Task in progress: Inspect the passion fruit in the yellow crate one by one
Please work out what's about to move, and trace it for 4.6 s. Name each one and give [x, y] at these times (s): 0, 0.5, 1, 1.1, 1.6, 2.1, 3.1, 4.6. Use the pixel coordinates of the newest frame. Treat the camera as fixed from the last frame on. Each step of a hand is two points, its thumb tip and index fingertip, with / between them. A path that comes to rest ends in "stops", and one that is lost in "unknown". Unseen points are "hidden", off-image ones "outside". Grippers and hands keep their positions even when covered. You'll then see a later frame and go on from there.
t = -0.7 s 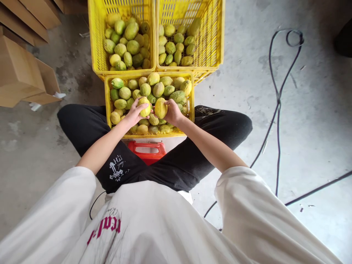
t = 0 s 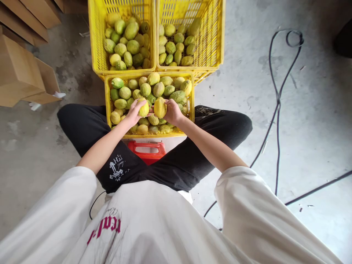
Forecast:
right hand: [158, 97]/[156, 99] [153, 102]/[160, 101] [157, 98]/[155, 100] [155, 97]/[155, 101] [157, 98]/[158, 101] [159, 107]/[159, 98] [155, 109]/[161, 99] [160, 104]/[161, 100]

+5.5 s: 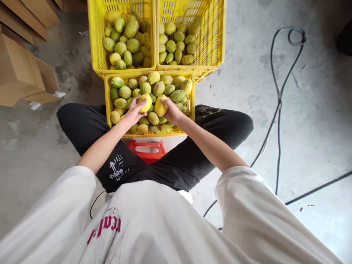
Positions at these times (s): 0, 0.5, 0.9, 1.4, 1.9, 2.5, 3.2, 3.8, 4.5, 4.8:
left hand: [147, 94]/[143, 94] [144, 90]/[139, 93] [147, 96]/[137, 93] [142, 99]/[138, 97] [149, 106]/[147, 93] [144, 87]/[138, 95] [143, 86]/[141, 94] [148, 93]/[142, 91] [140, 87]/[140, 97] [140, 89]/[140, 99]

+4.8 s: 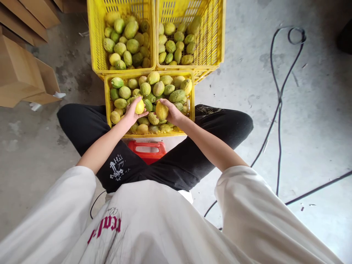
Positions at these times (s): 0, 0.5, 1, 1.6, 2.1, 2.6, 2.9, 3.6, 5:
smooth yellow passion fruit: [139, 106] [141, 107] [141, 113] [138, 111] [125, 85] hidden hidden hidden hidden
golden yellow passion fruit: [162, 110] [162, 111] [181, 58] [168, 27] stops
left hand: [141, 89]/[141, 99] [142, 95]/[141, 101] [146, 102]/[141, 107] [142, 98]/[141, 105] [119, 61]/[128, 75] [119, 53]/[111, 38] [130, 97]/[133, 76] [141, 114]/[146, 106] [141, 129]/[141, 124]
right hand: [154, 96]/[157, 102] [156, 100]/[157, 105] [187, 66]/[185, 63] [173, 71]/[172, 84] [170, 72]/[176, 88] [165, 81]/[173, 90] [151, 91]/[158, 100] unknown

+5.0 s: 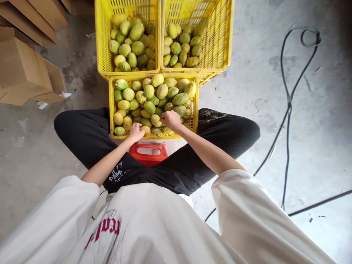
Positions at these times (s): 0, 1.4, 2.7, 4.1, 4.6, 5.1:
pale yellow passion fruit: [145, 131] [142, 117] [142, 107] [140, 106] [144, 108] [142, 110]
wrinkled yellow-green passion fruit: [156, 120] [154, 120] [168, 112] [166, 110] [165, 109] [167, 112]
left hand: [143, 131]/[143, 126] [150, 110]/[148, 112] [144, 94]/[146, 99] [138, 94]/[144, 96] [142, 102]/[146, 97] [146, 105]/[143, 102]
right hand: [161, 118]/[160, 120] [154, 128]/[153, 113] [161, 105]/[167, 105] [166, 91]/[162, 101] [165, 98]/[165, 101] [163, 91]/[161, 105]

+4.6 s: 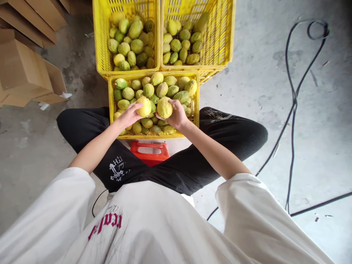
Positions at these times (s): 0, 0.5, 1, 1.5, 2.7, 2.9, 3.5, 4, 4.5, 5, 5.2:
left hand: [141, 101]/[145, 96] [146, 104]/[143, 102] [142, 98]/[146, 100] [143, 95]/[146, 97] [140, 102]/[145, 95] [139, 102]/[144, 95] [142, 98]/[142, 99] [140, 94]/[143, 98] [139, 96]/[144, 98] [144, 102]/[144, 103] [143, 100]/[146, 103]

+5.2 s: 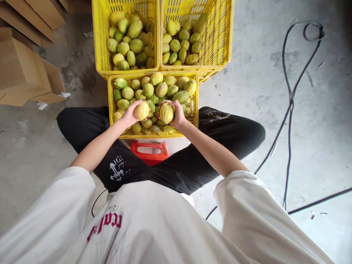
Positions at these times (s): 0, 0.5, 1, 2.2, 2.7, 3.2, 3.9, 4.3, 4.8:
right hand: [164, 97]/[163, 102] [163, 94]/[163, 101] [164, 92]/[160, 101] [166, 94]/[159, 100] [162, 95]/[158, 99] [164, 92]/[159, 101] [163, 96]/[158, 99] [163, 99]/[160, 100] [163, 94]/[156, 97]

